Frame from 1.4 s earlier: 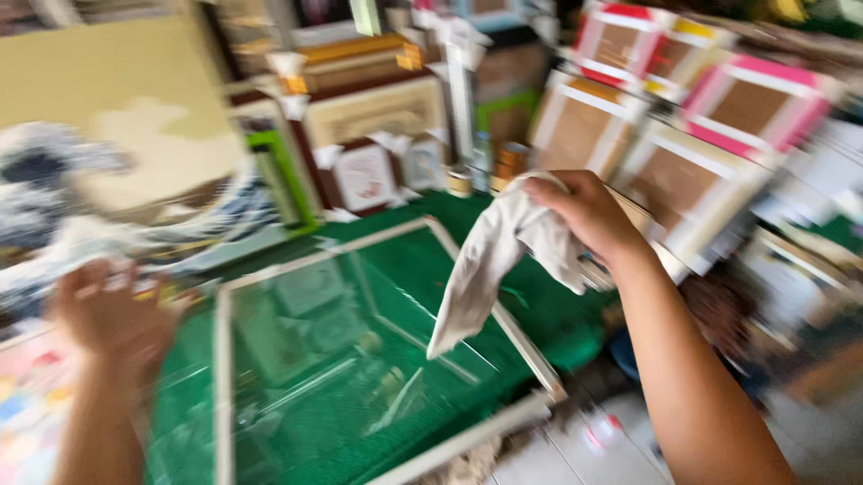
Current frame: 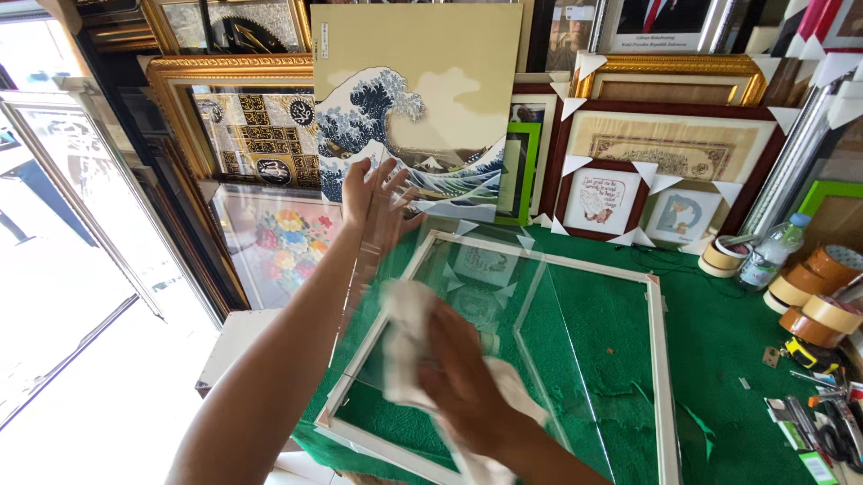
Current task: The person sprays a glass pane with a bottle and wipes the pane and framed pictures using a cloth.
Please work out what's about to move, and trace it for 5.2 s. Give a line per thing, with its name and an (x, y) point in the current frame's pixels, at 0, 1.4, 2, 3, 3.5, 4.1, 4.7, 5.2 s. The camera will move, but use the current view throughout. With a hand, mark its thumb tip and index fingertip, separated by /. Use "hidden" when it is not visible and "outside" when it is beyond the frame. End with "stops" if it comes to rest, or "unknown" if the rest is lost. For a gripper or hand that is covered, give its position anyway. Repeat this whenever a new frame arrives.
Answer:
clear glass pane: (452, 357) (434, 315) (433, 308) (444, 280) (455, 266) (451, 256) (448, 243) (451, 247)
white cloth: (438, 370) (420, 262) (518, 311) (512, 253) (464, 207) (490, 229) (539, 279) (488, 236)
left hand: (369, 163)/(399, 161) (346, 174)/(360, 163) (370, 209)/(365, 169) (378, 182)/(380, 151) (387, 189)/(387, 155) (382, 180)/(387, 151) (385, 184)/(389, 148) (379, 187)/(382, 157)
right hand: (418, 359)/(413, 305) (396, 234)/(400, 201) (502, 261)/(509, 263) (495, 220)/(493, 225) (437, 181)/(427, 182) (471, 200)/(468, 198) (530, 246)/(533, 250) (473, 212)/(466, 206)

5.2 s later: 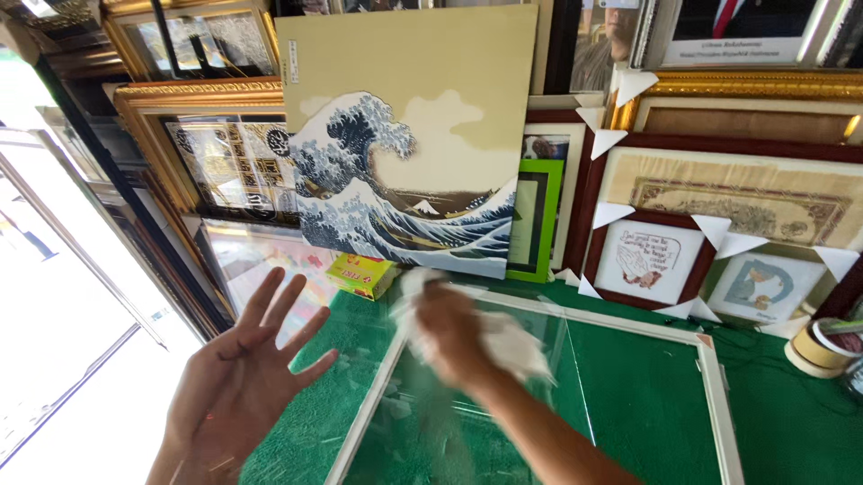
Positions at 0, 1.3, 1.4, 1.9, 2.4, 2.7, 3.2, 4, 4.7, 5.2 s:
clear glass pane: (384, 411) (376, 437) (363, 437) (368, 445) (375, 478) outside outside outside (392, 435) (405, 425)
white cloth: (472, 330) (420, 319) (464, 307) (357, 317) (502, 371) outside outside outside outside outside
left hand: (269, 322)/(283, 267) (252, 320)/(276, 278) (250, 316)/(274, 276) (211, 316)/(274, 284) (235, 302)/(289, 275) (260, 283)/(311, 260) (249, 297)/(286, 275) (222, 329)/(267, 295) (257, 309)/(298, 276) unknown
right hand: (451, 298)/(444, 285) (387, 256)/(389, 250) (428, 249)/(427, 250) (256, 295)/(274, 261) (476, 338)/(479, 337) outside outside outside (759, 474)/(765, 472) outside

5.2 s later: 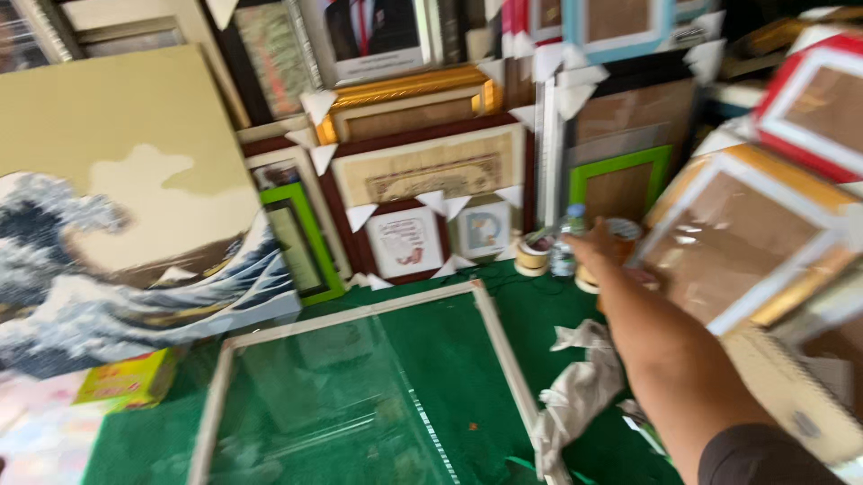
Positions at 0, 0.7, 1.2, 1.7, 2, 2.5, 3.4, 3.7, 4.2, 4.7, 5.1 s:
white cloth: (577, 393) (577, 393) (577, 393) (577, 393) (577, 393) (577, 393) (577, 393) (576, 397) (334, 471) (442, 471) outside
clear plastic bottle with blue cap: (568, 244) (511, 234) (199, 407) (54, 373) outside (363, 406) (561, 319) (567, 333) stops
right hand: (563, 237)/(596, 228) (544, 184)/(525, 190) outside/(174, 418) outside/(35, 391) outside (346, 448)/(354, 380) (545, 304)/(581, 284) (593, 380)/(593, 362) (263, 468)/(263, 473) outside/(376, 471) outside

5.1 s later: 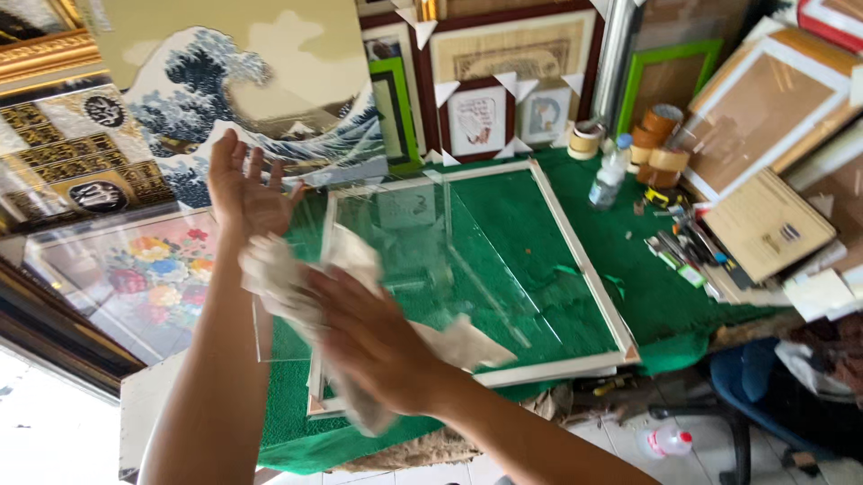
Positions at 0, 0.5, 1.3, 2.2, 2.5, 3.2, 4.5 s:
clear glass pane: (378, 263) (380, 274) (385, 277) (378, 270) (371, 262) (362, 235) (344, 223)
white cloth: (344, 323) (433, 316) (377, 250) (317, 218) (453, 192) (444, 190) (421, 165)
left hand: (231, 131)/(246, 136) (221, 147)/(237, 158) (202, 164)/(225, 163) (199, 171)/(240, 156) (211, 153)/(242, 144) (196, 150)/(238, 148) (182, 167)/(230, 155)
right hand: (321, 325)/(303, 272) (426, 299)/(412, 277) (382, 236)/(381, 246) (327, 196)/(295, 189) (425, 178)/(426, 182) (414, 188)/(414, 196) (402, 164)/(407, 171)

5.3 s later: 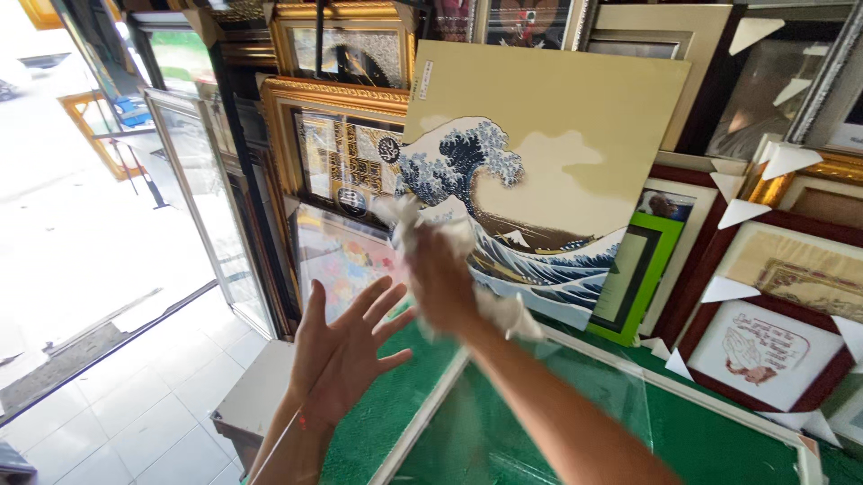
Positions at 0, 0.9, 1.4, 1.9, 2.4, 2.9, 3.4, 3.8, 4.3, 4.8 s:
clear glass pane: (465, 424) (459, 414) (461, 414) (463, 438) outside outside outside outside outside outside
white cloth: (445, 263) (426, 283) (545, 323) (458, 334) (637, 423) (531, 467) (390, 467) outside outside outside
left hand: (316, 281)/(389, 280) (311, 279)/(385, 276) (309, 295)/(381, 293) (321, 298)/(393, 294) (346, 294)/(395, 289) (379, 269)/(412, 263) (409, 263)/(421, 260) (381, 276)/(408, 268) (373, 280)/(404, 270) (391, 283)/(405, 270)
right hand: (405, 265)/(404, 235) (379, 281)/(385, 239) (531, 288)/(531, 296) (446, 314)/(441, 301) (590, 384)/(602, 385) (515, 468)/(519, 423) outside/(414, 438) outside outside outside

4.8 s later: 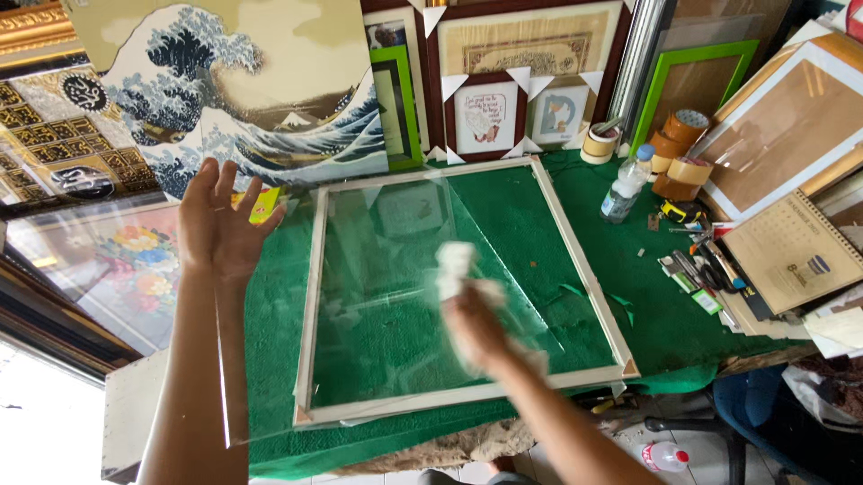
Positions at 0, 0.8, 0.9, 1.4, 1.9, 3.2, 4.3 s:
clear glass pane: (364, 296) (364, 296) (363, 295) (365, 297) (382, 304) (371, 292) (377, 242)
white cloth: (472, 303) (530, 308) (472, 284) (472, 248) (274, 295) (445, 245) (339, 150)
left hand: (210, 168)/(214, 157) (201, 177)/(208, 166) (197, 179)/(207, 166) (167, 205)/(194, 184) (161, 182)/(205, 158) (178, 154)/(209, 140) (177, 154)/(210, 144)
right hand: (456, 306)/(460, 292) (490, 302)/(503, 292) (436, 294)/(449, 275) (442, 254)/(443, 249) (274, 341)/(261, 296) (421, 244)/(429, 245) (316, 165)/(311, 153)

